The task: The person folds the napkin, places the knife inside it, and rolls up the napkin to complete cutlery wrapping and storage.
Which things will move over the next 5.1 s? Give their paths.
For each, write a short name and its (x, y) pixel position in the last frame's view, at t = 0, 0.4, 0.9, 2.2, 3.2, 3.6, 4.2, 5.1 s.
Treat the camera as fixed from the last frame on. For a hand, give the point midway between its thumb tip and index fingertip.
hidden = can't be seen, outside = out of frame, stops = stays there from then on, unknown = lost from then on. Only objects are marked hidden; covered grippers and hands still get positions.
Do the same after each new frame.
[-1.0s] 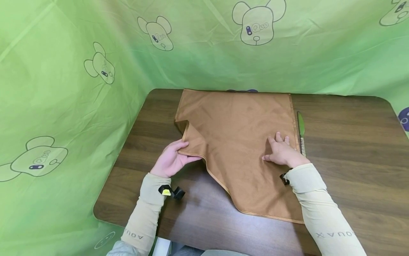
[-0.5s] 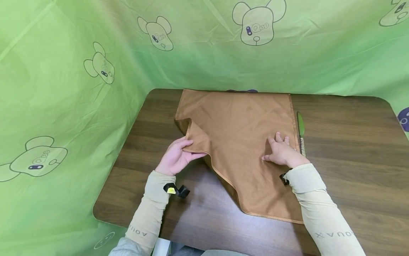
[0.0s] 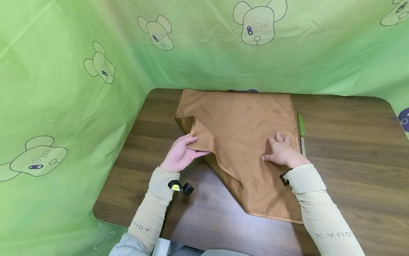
left hand: (204, 134) (207, 131) (209, 128) (215, 127) (215, 128) (215, 136) (219, 152) (223, 155)
right hand: (271, 147) (272, 148) (270, 148) (228, 135) (221, 129) (224, 126) (229, 124) (240, 120)

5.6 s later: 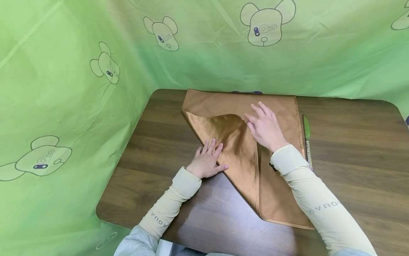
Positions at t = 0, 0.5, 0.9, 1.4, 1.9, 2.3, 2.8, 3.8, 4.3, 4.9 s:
brown satin napkin: (252, 146) (253, 145) (254, 145) (255, 144) (256, 143) (257, 142) (258, 140) (261, 138) (262, 136) (264, 135)
right hand: (252, 118) (257, 116) (261, 114) (265, 111) (269, 108) (270, 105) (271, 100) (276, 92) (279, 88) (284, 85)

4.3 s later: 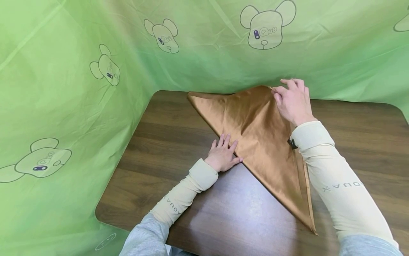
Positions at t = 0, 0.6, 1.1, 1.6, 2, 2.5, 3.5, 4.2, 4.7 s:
right hand: (280, 91) (284, 87) (287, 86) (291, 85) (294, 87) (289, 96) (290, 107) (289, 107) (291, 102)

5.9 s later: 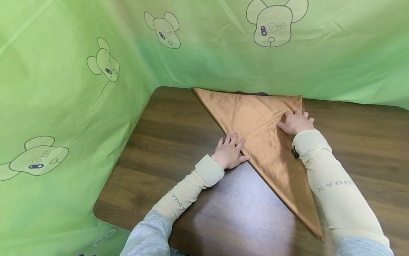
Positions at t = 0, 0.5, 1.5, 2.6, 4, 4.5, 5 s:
right hand: (287, 118) (289, 122) (284, 128) (266, 153) (266, 153) (266, 155) (265, 158)

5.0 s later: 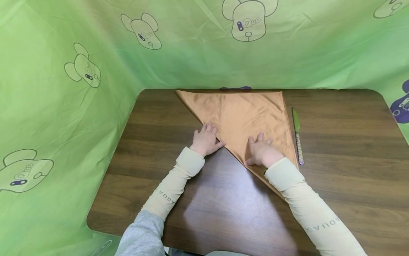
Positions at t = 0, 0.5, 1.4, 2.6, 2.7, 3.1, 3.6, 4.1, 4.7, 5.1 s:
brown satin napkin: (249, 131) (246, 136) (243, 140) (237, 151) (237, 150) (237, 150) (237, 151) (237, 156) stops
left hand: (225, 136) (221, 141) (211, 139) (205, 165) (204, 164) (200, 158) (195, 158) (194, 168) stops
right hand: (252, 150) (252, 156) (252, 163) (256, 177) (256, 176) (265, 180) (272, 180) (275, 184) stops

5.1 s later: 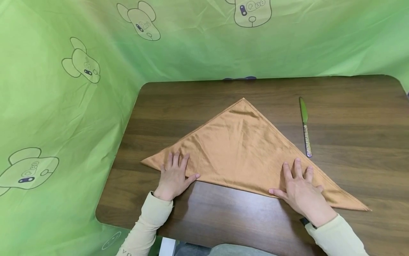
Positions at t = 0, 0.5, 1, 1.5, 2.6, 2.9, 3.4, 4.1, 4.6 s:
left hand: (197, 165) (192, 164) (186, 164) (179, 163) (156, 160) (154, 160) (154, 161) (146, 165) (147, 164)

